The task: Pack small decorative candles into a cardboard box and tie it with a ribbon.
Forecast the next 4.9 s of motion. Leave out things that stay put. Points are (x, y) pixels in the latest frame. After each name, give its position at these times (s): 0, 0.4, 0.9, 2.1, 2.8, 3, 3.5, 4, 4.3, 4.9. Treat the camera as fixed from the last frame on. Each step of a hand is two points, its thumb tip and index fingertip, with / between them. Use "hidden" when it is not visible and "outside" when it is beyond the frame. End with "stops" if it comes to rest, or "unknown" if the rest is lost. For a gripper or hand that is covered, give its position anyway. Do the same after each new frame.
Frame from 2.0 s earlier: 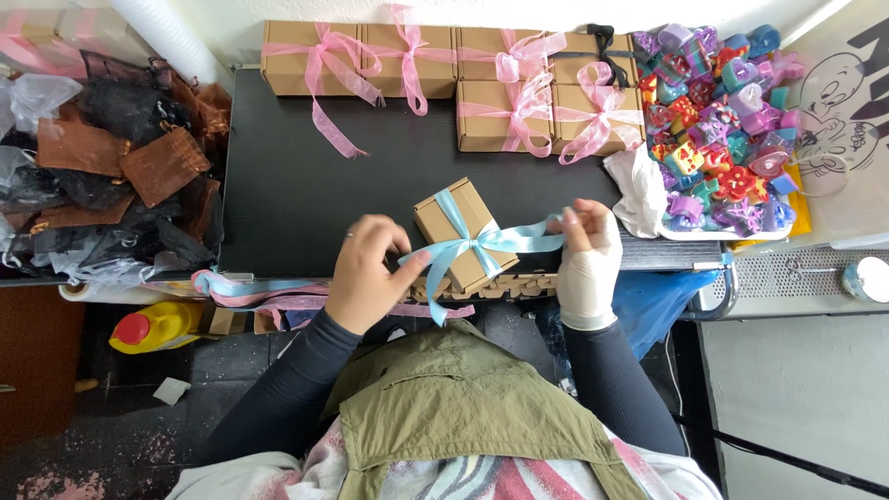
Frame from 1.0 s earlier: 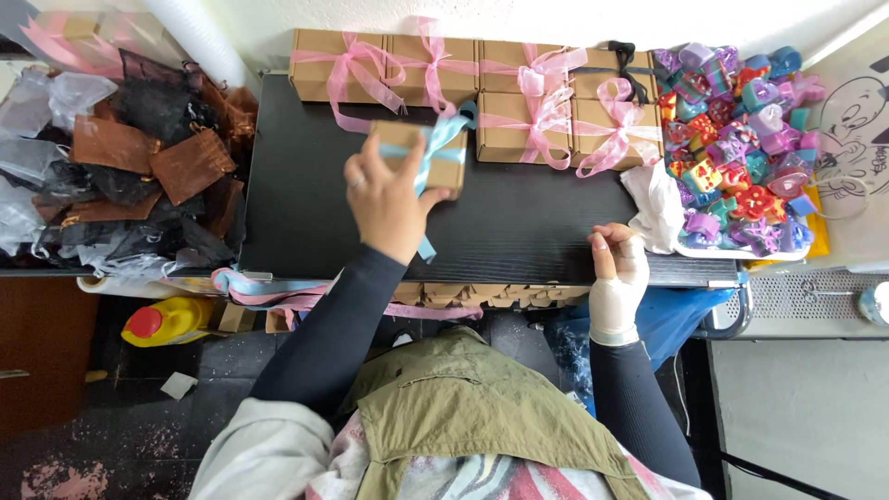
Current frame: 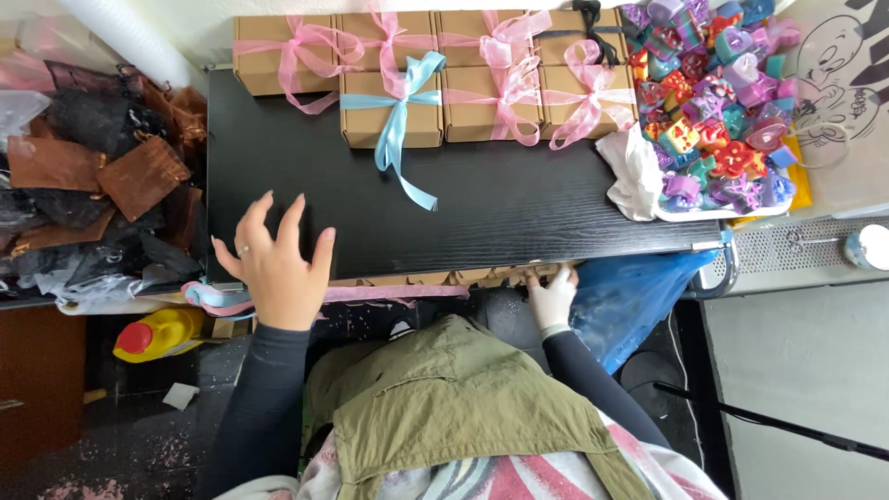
open cardboard box: hidden hidden (579, 284) (455, 188) (456, 176) stops
blue plastic bag: (628, 303) (628, 303) (628, 303) (628, 303) (651, 297) (648, 296) (642, 293) (649, 292) (662, 294) (633, 282)
clump of shredded paper: hidden hidden hidden hidden hidden hidden (552, 305) (568, 302) (604, 293) (613, 298)
left hand: (331, 235)/(301, 203) (332, 231)/(314, 212) (329, 233)/(314, 215) (438, 239)/(420, 195) (530, 342)/(532, 344) (539, 338)/(540, 316) (530, 321)/(534, 292) (535, 322)/(525, 310) (534, 318)/(531, 310) (523, 313)/(524, 312)
right hand: (526, 274)/(550, 264) (515, 269)/(536, 265) (577, 309)/(610, 263) (609, 297)/(617, 287) (583, 287)/(566, 284) (572, 274)/(558, 272) (535, 323)/(538, 302) (565, 306)/(561, 289) (600, 297)/(593, 295) (629, 303)/(612, 288)

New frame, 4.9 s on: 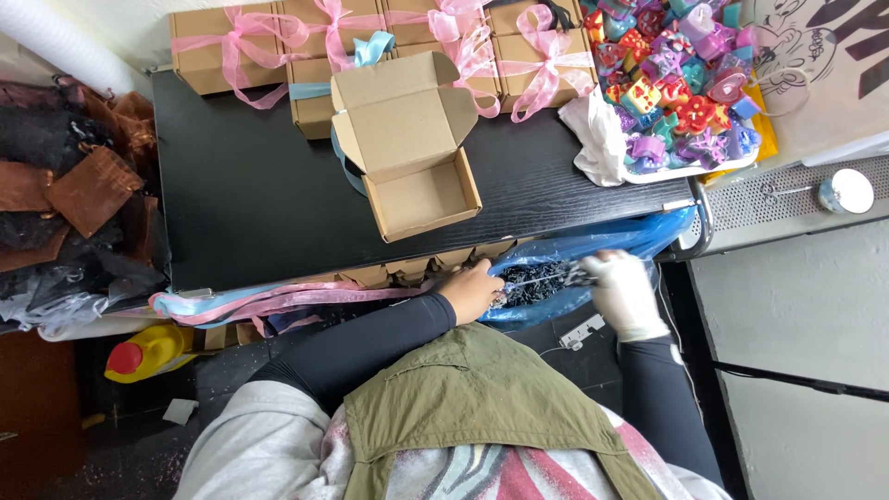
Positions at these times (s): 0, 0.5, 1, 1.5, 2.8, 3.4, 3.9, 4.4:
open cardboard box: (414, 162) (414, 162) (414, 162) (414, 162) (414, 162) (414, 162) (413, 186) (414, 185)
blue plastic bag: (583, 253) (581, 252) (548, 311) stops
clump of shredded paper: (583, 272) (593, 265) (508, 284) (437, 268) (387, 266) (399, 208) (411, 231) (412, 227)
left hand: (497, 295)/(499, 295) (497, 307)/(506, 267) (489, 249)/(523, 267) (414, 206)/(472, 197) (333, 205)/(385, 154) (416, 206)/(414, 166) (400, 247)/(390, 241) (423, 289)/(393, 258)
right hand: (600, 276)/(582, 262) (648, 264)/(598, 255) (497, 261)/(501, 218) (417, 369)/(420, 317) (385, 356)/(364, 308) (467, 218)/(469, 179) (436, 277)/(438, 256) (431, 286)/(430, 251)

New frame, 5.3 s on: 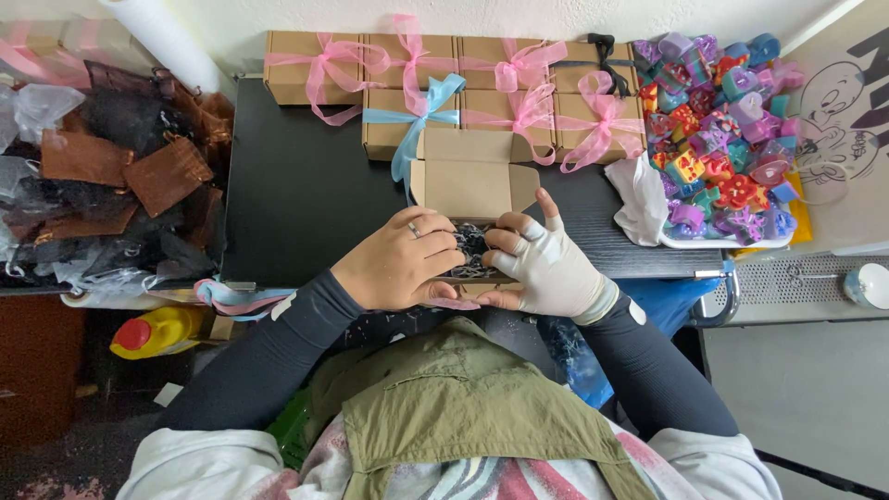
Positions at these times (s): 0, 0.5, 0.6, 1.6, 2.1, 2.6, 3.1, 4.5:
white wiping cloth: (638, 199) (638, 199) (638, 199) (656, 183) (691, 212) (689, 200) (603, 293) (549, 251)
yellow square candle with red hearts: (685, 167) (685, 167) (685, 167) (685, 167) (685, 167) (699, 164) (577, 240) (483, 283)
left hand: (459, 301)/(457, 267) (453, 302)/(430, 268) (458, 299)/(448, 253) (456, 285)/(429, 223) (459, 285)/(435, 230) (457, 284)/(439, 228) (498, 293)/(506, 251) (486, 302)/(467, 250)
right hand: (482, 304)/(490, 261) (485, 316)/(493, 258) (480, 305)/(491, 254) (642, 200)/(678, 185) (702, 184)/(705, 176) (680, 175)/(721, 175) (568, 263)/(593, 240) (567, 253)/(557, 217)

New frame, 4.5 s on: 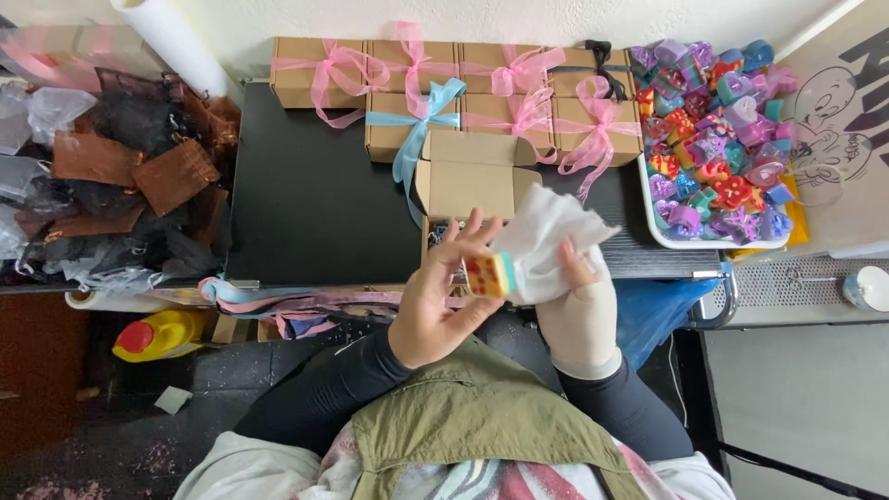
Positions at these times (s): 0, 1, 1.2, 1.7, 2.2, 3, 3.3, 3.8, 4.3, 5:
white wiping cloth: (553, 243) (512, 332) (511, 323) (659, 267) (707, 173) (558, 317) (560, 283) (524, 299) (550, 268) (551, 286)
yellow square candle with red hearts: (488, 275) (500, 295) (489, 289) (388, 233) (374, 227) stops
purple star candle: hidden hidden hidden hidden hidden (510, 303) (499, 302) (489, 303) (497, 301) (503, 286)
left hand: (490, 294)/(472, 243) (495, 320)/(509, 271) (501, 323)/(506, 264) (409, 250)/(388, 208) (398, 242)/(373, 198) (494, 311)/(514, 262) (472, 304)/(511, 271) (476, 311)/(493, 255) (489, 333)/(494, 286) (515, 326)/(509, 275)
right hand: (570, 246)/(559, 211) (528, 297)/(497, 287) (512, 293)/(495, 274) (660, 220)/(664, 234) (697, 146)/(739, 153) (511, 343)/(538, 295) (568, 271)/(592, 240) (508, 319)/(519, 297) (564, 263)/(578, 247) (542, 301)/(557, 301)

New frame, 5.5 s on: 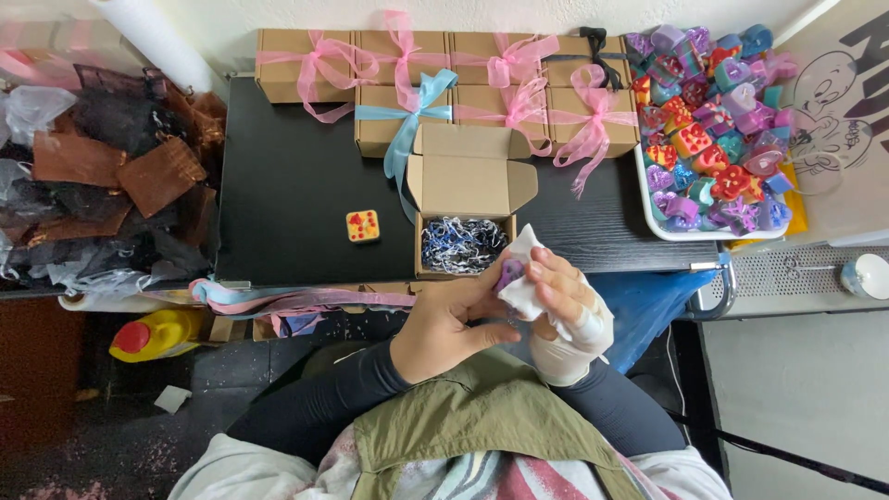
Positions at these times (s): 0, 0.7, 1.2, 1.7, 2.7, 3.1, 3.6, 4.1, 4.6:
white wiping cloth: (525, 278) (489, 286) (587, 278) (785, 220) (543, 272) (523, 283) (520, 289) (525, 292) (518, 313)
purple star candle: (511, 272) (479, 261) (395, 250) (333, 228) stops
purple moon candle: (682, 211) (682, 211) (682, 211) (682, 211) (485, 303) (483, 289) (482, 294) (490, 307) (508, 298)
left hand: (511, 329)/(508, 251) (485, 298)/(467, 263) (408, 273)/(387, 240) (343, 241)/(317, 225) (490, 331)/(504, 278) (492, 302)/(479, 234) (487, 307)/(473, 241) (491, 326)/(480, 252) (492, 314)/(494, 265)
right hand: (526, 306)/(533, 287) (508, 305)/(499, 294) (630, 264)/(610, 259) (695, 221)/(721, 199) (493, 337)/(497, 307) (517, 288)/(534, 272) (503, 300)/(510, 283) (537, 278)/(522, 266) (513, 321)/(519, 307)

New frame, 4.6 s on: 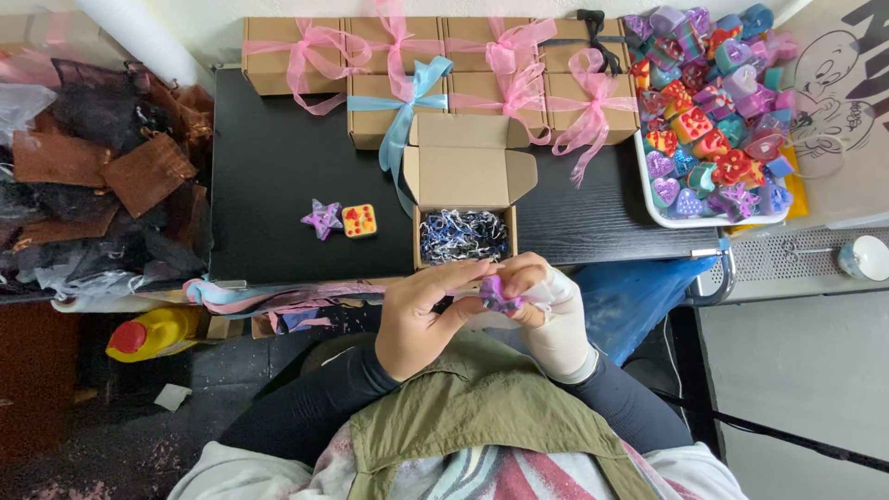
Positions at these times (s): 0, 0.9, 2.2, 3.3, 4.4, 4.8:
white wiping cloth: (508, 308) (482, 318) (577, 225) (609, 192) stops
purple moon candle: (499, 293) (478, 294) (364, 261) (368, 250) stops
black organza pouch: hidden hidden (94, 105) (94, 105) (140, 118) (129, 119)
left hand: (483, 310)/(483, 260) (486, 325)/(480, 278) (388, 268)/(347, 268) (122, 144)/(120, 133) (145, 130)/(137, 119) (100, 120)/(84, 127)
right hand: (504, 316)/(510, 301) (479, 325)/(488, 311) (533, 260)/(546, 237) (548, 200)/(553, 197) (542, 203)/(547, 205) (541, 204)/(546, 205)

